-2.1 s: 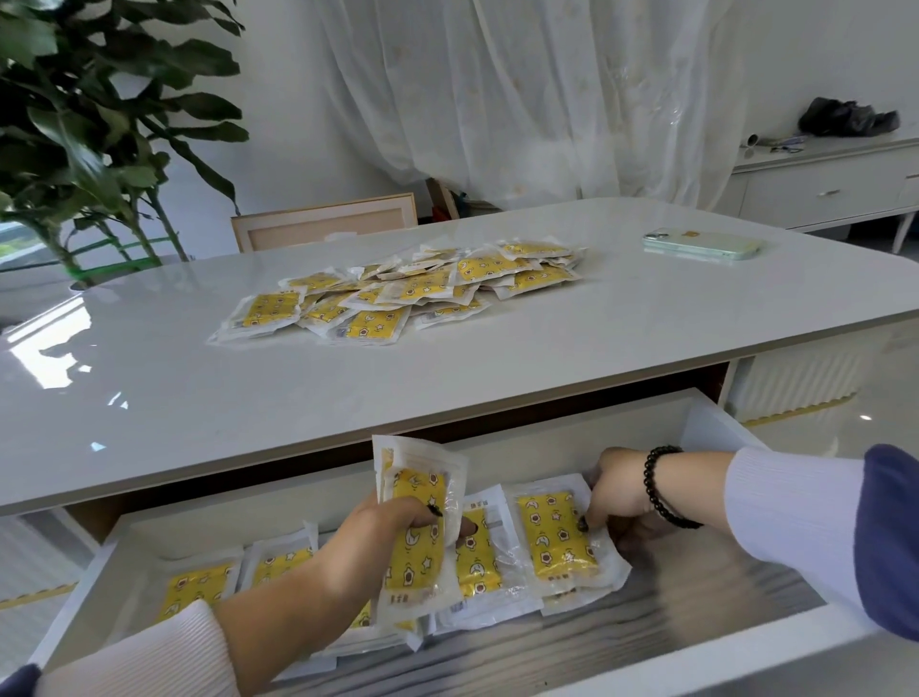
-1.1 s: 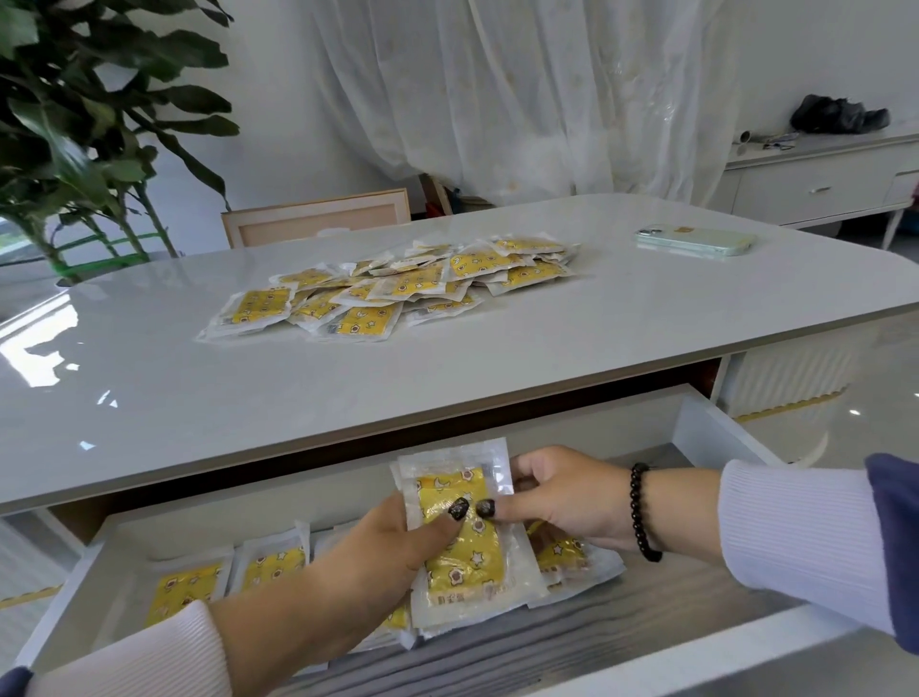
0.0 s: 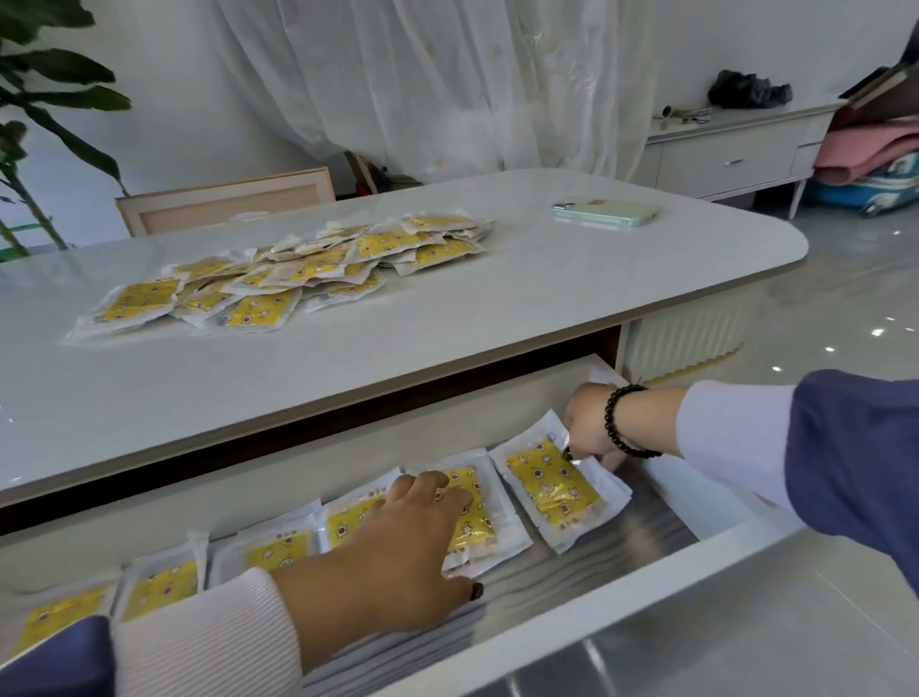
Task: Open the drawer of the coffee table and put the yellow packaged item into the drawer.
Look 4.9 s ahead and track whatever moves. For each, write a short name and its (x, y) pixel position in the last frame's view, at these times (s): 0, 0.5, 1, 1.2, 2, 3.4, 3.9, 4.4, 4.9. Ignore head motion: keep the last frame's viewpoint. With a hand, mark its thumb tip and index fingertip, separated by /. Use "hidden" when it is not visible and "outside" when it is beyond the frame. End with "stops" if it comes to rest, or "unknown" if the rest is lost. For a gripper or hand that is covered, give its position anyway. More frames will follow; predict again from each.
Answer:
yellow packet in clear wrapper: (554, 483) (532, 480) stops
bunch of yellow packets: (260, 309) (260, 309) (260, 309) (260, 309) (260, 309) (272, 316) (214, 336) (184, 348) (195, 313)
bunch of yellow packets: hidden hidden hidden hidden hidden (346, 305) (341, 316) (398, 308) (399, 304)
left hand: (483, 572)/(476, 480) (475, 562)/(474, 480) (388, 409)/(407, 401) (313, 354)/(329, 341) (252, 335)/(250, 319) (225, 341)/(227, 341) (250, 343)/(163, 336) (188, 391)/(154, 325) (262, 290)/(213, 294)
right hand: (569, 449)/(573, 437) (557, 450)/(569, 452) (452, 408)/(479, 432) (408, 402)/(415, 422) (347, 308)/(358, 294) (358, 320)/(342, 305) (311, 315)/(368, 303) (403, 334)/(408, 262) (377, 334)/(420, 256)

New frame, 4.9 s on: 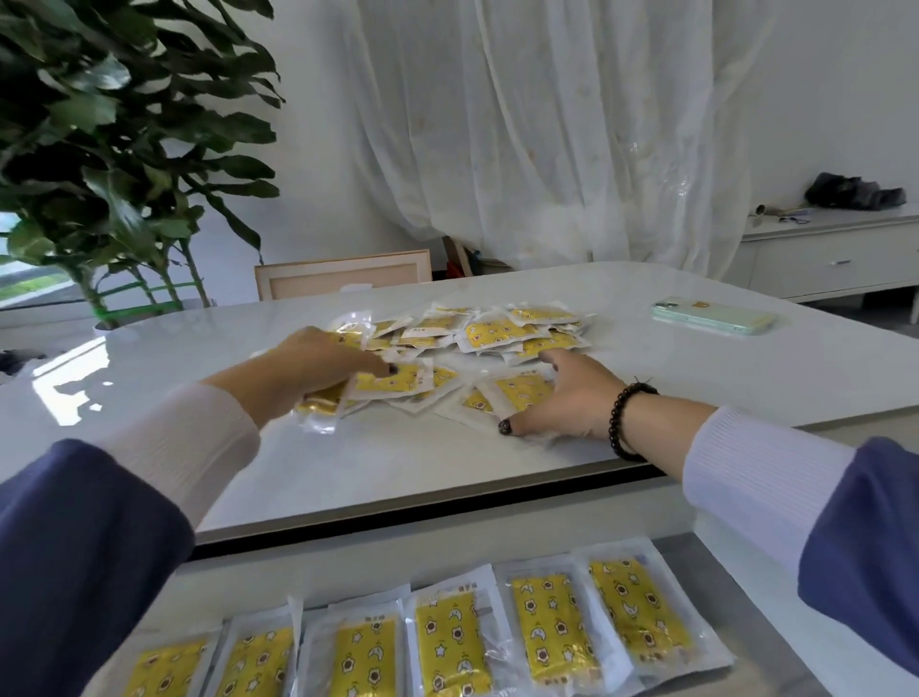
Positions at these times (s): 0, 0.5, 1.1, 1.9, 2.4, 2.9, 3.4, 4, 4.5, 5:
bunch of yellow packets: (333, 385) (372, 375) (319, 434) (313, 398) (331, 389) (363, 412) (359, 411) (335, 401) (353, 431) (428, 578)
bunch of yellow packets: (514, 397) (570, 407) (504, 540) (446, 371) (422, 354) (340, 422) (238, 477) (469, 391) (557, 404) outside
left hand: (394, 372)/(351, 370) (415, 390)/(379, 366) (373, 454)/(355, 416) (339, 406)/(334, 376) (355, 428)/(343, 364) (382, 418)/(400, 407) (392, 428)/(391, 409) (366, 428)/(325, 351) (377, 466)/(368, 426) (441, 641)/(444, 559)
right hand: (495, 426)/(534, 351) (509, 438)/(520, 405) (541, 497)/(519, 441) (490, 373)/(510, 319) (489, 383)/(500, 314) (451, 413)/(455, 370) (430, 426)/(420, 395) (495, 405)/(508, 343) (546, 398)/(537, 340) (674, 566)/(644, 519)

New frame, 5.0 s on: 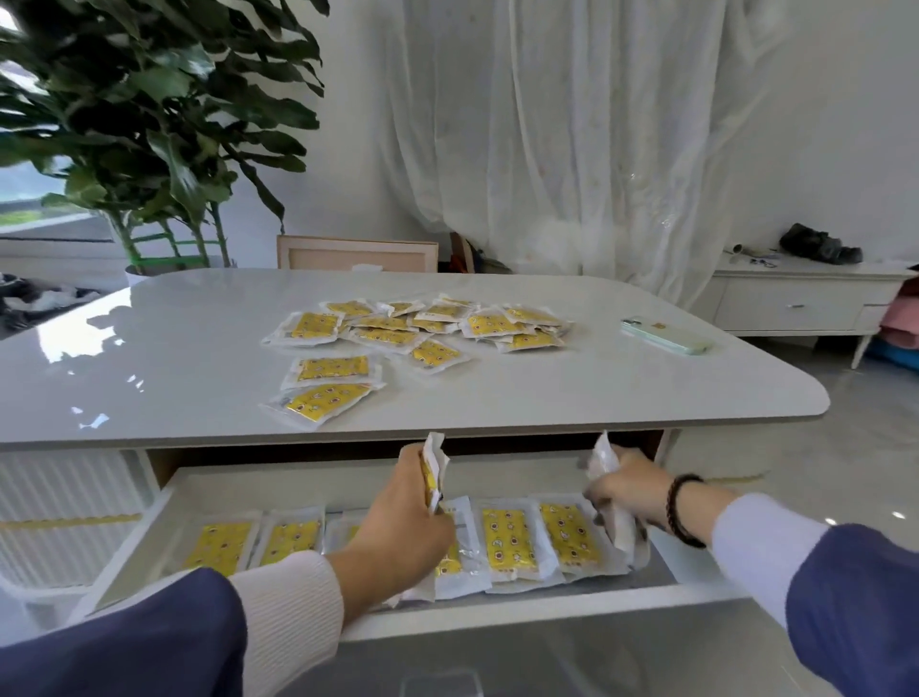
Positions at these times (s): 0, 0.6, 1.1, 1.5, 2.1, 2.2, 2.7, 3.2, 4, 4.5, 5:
bunch of yellow packets: (432, 477) (438, 528) (425, 544) (424, 549) (430, 544) (441, 539) (452, 506) (454, 532) stops
bunch of yellow packets: (615, 496) (613, 530) (628, 533) (615, 521) stops
pair of yellow packets: (329, 387) (329, 387) (329, 387) (329, 387) (329, 387) (329, 387) (329, 387) (329, 387) (329, 387) (352, 378) (350, 378)
bunch of yellow packets: (434, 354) (434, 354) (434, 354) (434, 354) (434, 354) (434, 354) (434, 354) (434, 354) (434, 354) (424, 354) (408, 364)
left hand: (438, 514)/(444, 467) (444, 569)/(438, 524) (443, 567)/(425, 520) (455, 562)/(420, 516) (465, 576)/(418, 494) (483, 557)/(423, 493) (424, 527)/(414, 508) (416, 562)/(401, 525) (359, 403)/(368, 379) (369, 389)/(341, 355) (376, 388)/(339, 367)
right hand: (593, 498)/(580, 470) (574, 498)/(607, 458) (584, 528)/(602, 525) (524, 464)/(543, 491) (447, 520)/(467, 540) (462, 504)/(470, 524) (448, 514)/(474, 485) (461, 527)/(483, 498) (438, 441)/(434, 443) (404, 379)/(421, 344) (390, 378)/(396, 349)

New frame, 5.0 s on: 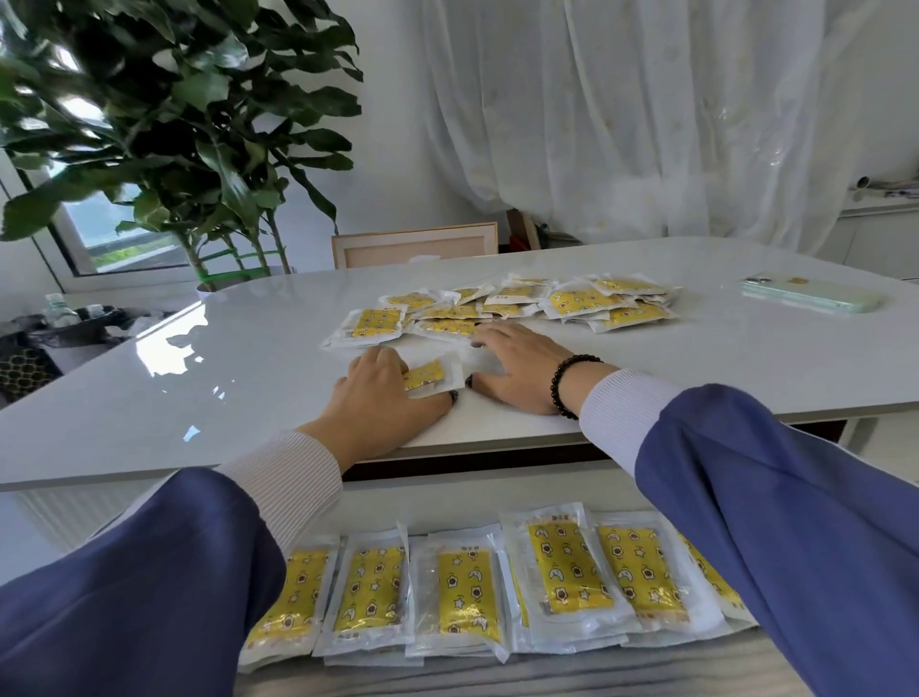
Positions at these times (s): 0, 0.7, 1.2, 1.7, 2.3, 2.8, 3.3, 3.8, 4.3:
pair of yellow packets: (421, 378) (417, 375) (409, 345) (427, 377) (421, 368) (388, 336) (337, 332) (283, 348) (314, 337)
bunch of yellow packets: (485, 356) (513, 372) (506, 381) (507, 392) (620, 369) (646, 314) (641, 305) (666, 310) (659, 311)
left hand: (453, 388)/(407, 366) (426, 383)/(386, 313) (414, 347)/(403, 333) (428, 388)/(421, 368) (408, 390)/(420, 351) (395, 355)/(386, 336) (366, 359)/(343, 330) (309, 337)/(308, 331) (339, 327)/(331, 311)
right hand: (468, 374)/(469, 340) (489, 382)/(515, 335) (481, 395)/(486, 354) (508, 389)/(509, 381) (601, 404)/(603, 363) (641, 335)/(623, 304) (636, 313)/(642, 308) (651, 323)/(651, 303) (646, 320)/(649, 313)

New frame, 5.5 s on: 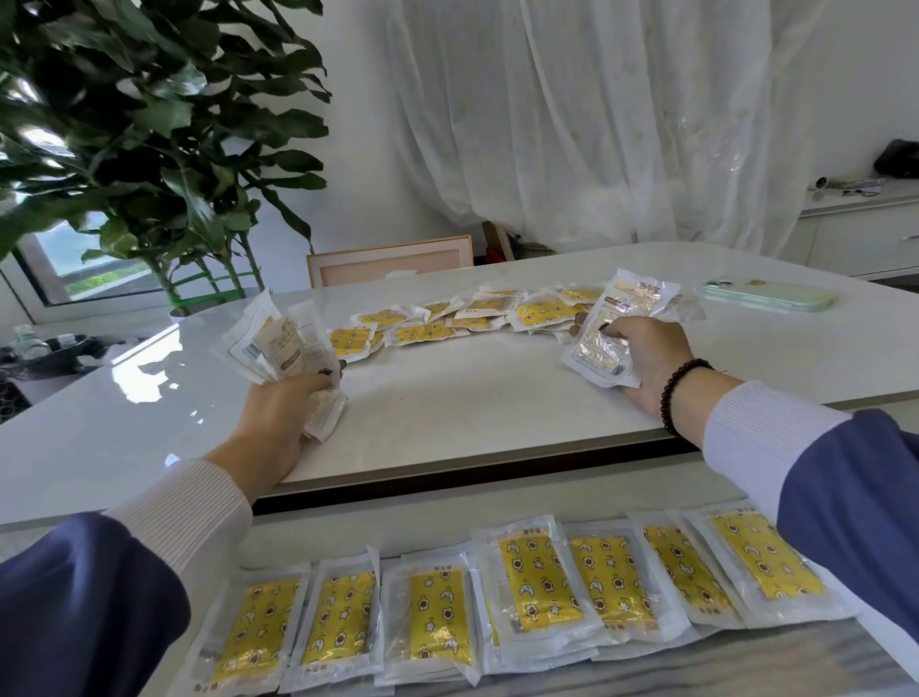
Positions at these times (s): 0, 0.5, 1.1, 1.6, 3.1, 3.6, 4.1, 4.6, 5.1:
pair of yellow packets: (284, 356) (324, 356) (422, 534) (406, 557) (438, 590) (436, 592) (434, 589) (439, 588) (431, 581)
bunch of yellow packets: (622, 328) (596, 343) (625, 547) (603, 561) (608, 574) (609, 545) (701, 551) (699, 554) (710, 552)
left hand: (332, 380)/(322, 351) (352, 391)/(359, 364) (449, 561)/(449, 524) (431, 580)/(382, 550) (430, 670)/(421, 568) (443, 684)/(443, 542) (438, 570)/(429, 564) (438, 563)/(434, 564) (496, 549)/(489, 555)
right hand: (597, 336)/(600, 321) (554, 358)/(565, 338) (596, 575)/(570, 495) (591, 598)/(574, 544) (598, 614)/(579, 556) (603, 584)/(581, 501) (634, 527)/(695, 494) (644, 548)/(712, 489) (634, 542)/(650, 477)

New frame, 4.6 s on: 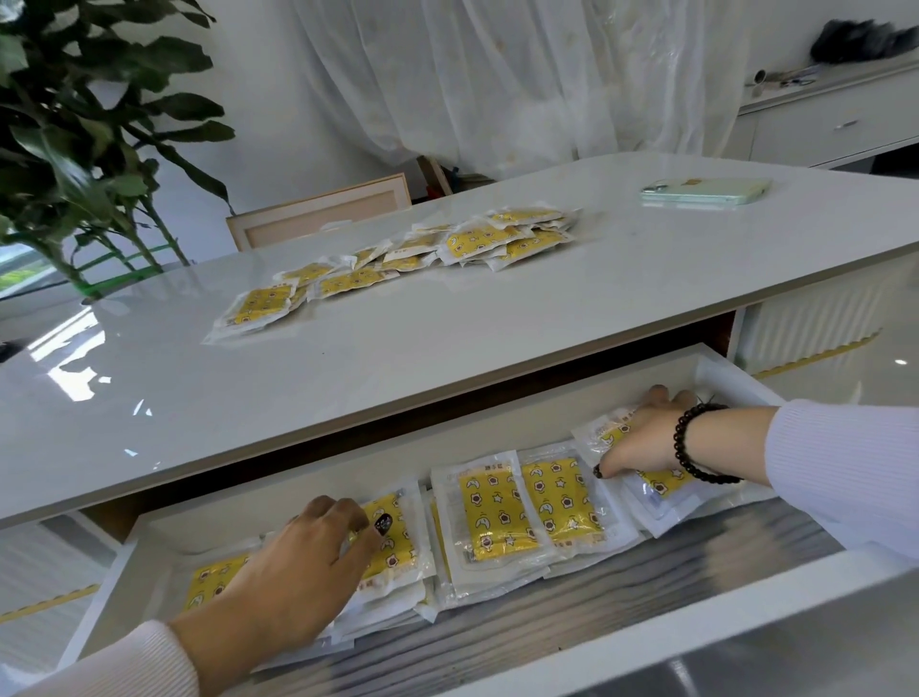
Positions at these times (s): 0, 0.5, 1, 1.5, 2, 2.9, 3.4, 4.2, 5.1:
bunch of yellow packets: (481, 240) (481, 240) (481, 240) (481, 240) (481, 240) (480, 235) (401, 306) (387, 349) (342, 351)
pair of yellow packets: (533, 246) (533, 246) (533, 246) hidden hidden (524, 232) (533, 262) (471, 310) (439, 311)
left hand: (381, 514)/(382, 514) (426, 491)/(423, 497) (351, 334)/(373, 358) (377, 311)/(391, 312) (397, 319)/(397, 310) (438, 240)/(445, 242) (383, 338)/(372, 296) (363, 370)/(382, 327) (337, 361)/(358, 325)
right hand: (591, 463)/(655, 396) (577, 459)/(592, 394) (511, 279)/(504, 280) (527, 263)/(504, 251) (515, 268)/(496, 262) (547, 248)/(533, 219) (563, 230)/(548, 226) (455, 321)/(427, 298) (429, 320)/(439, 307)

